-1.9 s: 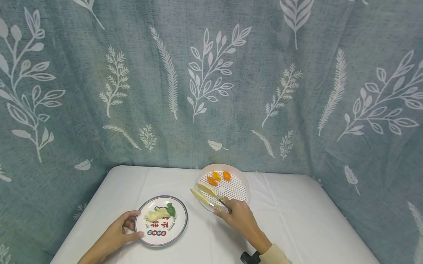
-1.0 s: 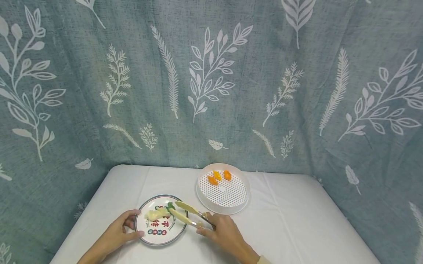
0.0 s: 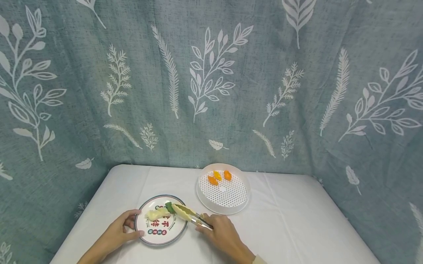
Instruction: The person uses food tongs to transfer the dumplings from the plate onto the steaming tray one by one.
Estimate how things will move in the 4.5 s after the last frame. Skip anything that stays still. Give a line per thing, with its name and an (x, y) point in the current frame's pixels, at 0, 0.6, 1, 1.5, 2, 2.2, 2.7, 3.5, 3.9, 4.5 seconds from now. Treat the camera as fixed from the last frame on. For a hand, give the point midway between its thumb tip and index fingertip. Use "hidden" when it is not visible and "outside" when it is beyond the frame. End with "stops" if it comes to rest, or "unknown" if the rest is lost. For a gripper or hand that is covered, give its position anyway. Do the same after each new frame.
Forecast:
yellow-tipped metal tongs: (192, 217) (197, 212) (207, 205) (217, 197) (224, 195) (224, 195) (222, 195) (222, 193) (222, 194) (215, 195)
green dumpling: (171, 208) (174, 201) (186, 192) (196, 184) (204, 183) (205, 183) (204, 184) (206, 185) stops
right hand: (205, 217) (209, 215) (218, 209) (227, 201) (234, 198) (234, 198) (232, 197) (231, 196) (231, 196) (225, 198)

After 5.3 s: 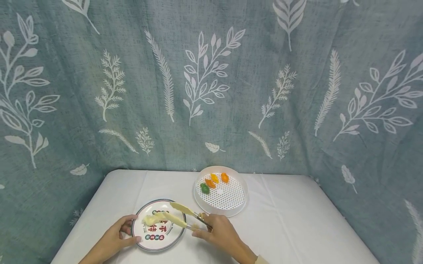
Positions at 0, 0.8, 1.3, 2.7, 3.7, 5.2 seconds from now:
yellow-tipped metal tongs: (188, 219) (181, 225) (184, 224) (199, 212) (228, 202) (242, 196)
pale cream dumpling: (160, 216) (160, 216) (161, 216) (175, 201) (206, 187) (226, 185)
right hand: (202, 221) (196, 226) (199, 225) (212, 215) (237, 205) (252, 198)

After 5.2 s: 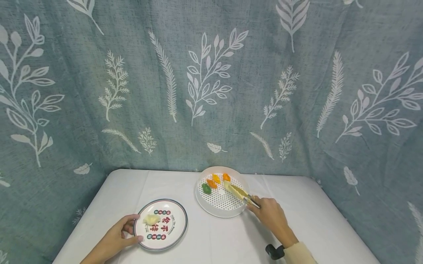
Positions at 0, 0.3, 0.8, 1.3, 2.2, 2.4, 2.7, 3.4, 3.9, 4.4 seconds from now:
yellow-tipped metal tongs: (244, 197) (244, 195) (244, 196) (234, 193) (203, 211) (198, 214) (189, 220) (181, 223) (176, 225) (174, 224)
right hand: (253, 199) (253, 199) (254, 198) (245, 198) (214, 216) (213, 224) (203, 224) (196, 223) (192, 225) (188, 224)

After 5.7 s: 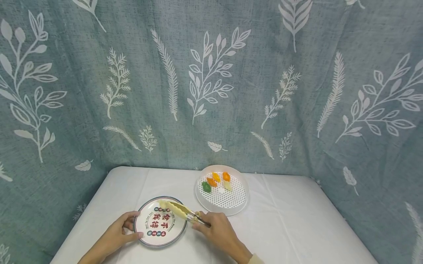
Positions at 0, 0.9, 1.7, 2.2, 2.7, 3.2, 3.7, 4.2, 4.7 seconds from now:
yellow-tipped metal tongs: (188, 214) (214, 204) (243, 201) (242, 200) (241, 199) (241, 198) (229, 199) (211, 214) (190, 225)
pale cream dumpling: (165, 205) (192, 191) (222, 186) (224, 188) stops
right hand: (200, 216) (225, 208) (252, 205) (251, 203) (250, 203) (251, 202) (243, 212) (226, 225) (206, 228)

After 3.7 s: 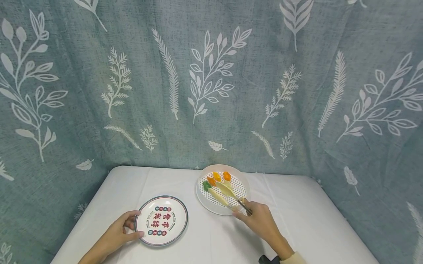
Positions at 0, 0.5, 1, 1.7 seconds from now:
yellow-tipped metal tongs: (230, 199) (211, 213) (191, 224) (190, 226)
right hand: (243, 211) (227, 224) (207, 227) (206, 228)

